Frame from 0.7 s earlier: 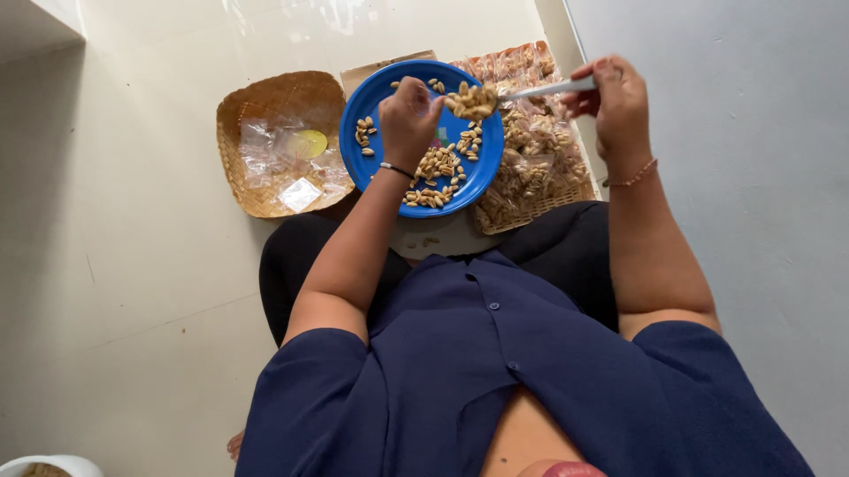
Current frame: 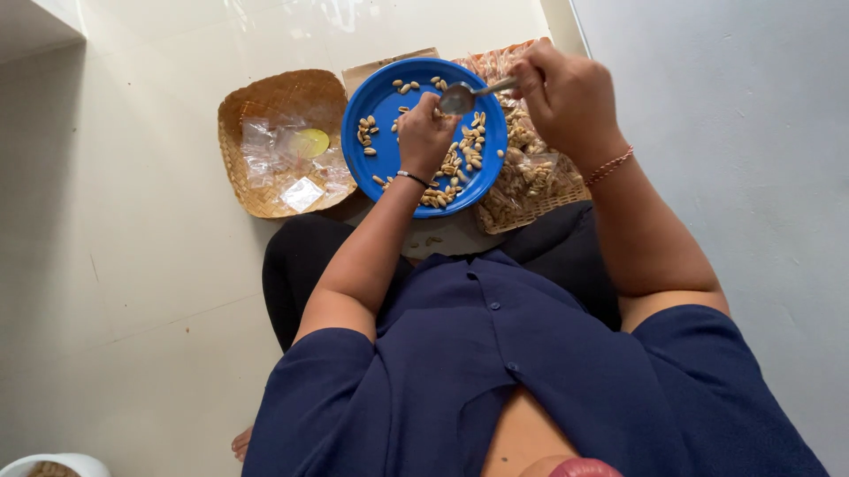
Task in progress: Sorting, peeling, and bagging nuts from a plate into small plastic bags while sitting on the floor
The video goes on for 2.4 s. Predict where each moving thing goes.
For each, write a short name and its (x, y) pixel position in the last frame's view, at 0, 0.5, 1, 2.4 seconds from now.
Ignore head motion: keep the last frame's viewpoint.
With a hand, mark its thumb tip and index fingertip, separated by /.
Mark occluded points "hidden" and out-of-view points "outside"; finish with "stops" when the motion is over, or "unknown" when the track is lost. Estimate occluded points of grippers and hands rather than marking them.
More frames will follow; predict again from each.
metal spoon: (494, 87) (531, 103) (490, 154) (499, 93)
small clear plastic bag: (442, 117) (417, 135) (441, 145) (441, 115)
left hand: (450, 114)/(443, 116) (426, 129)/(412, 133) (457, 137)/(442, 140) (449, 113)/(439, 118)
right hand: (514, 65)/(515, 77) (567, 83)/(560, 93) (525, 131)/(511, 139) (544, 60)/(531, 75)

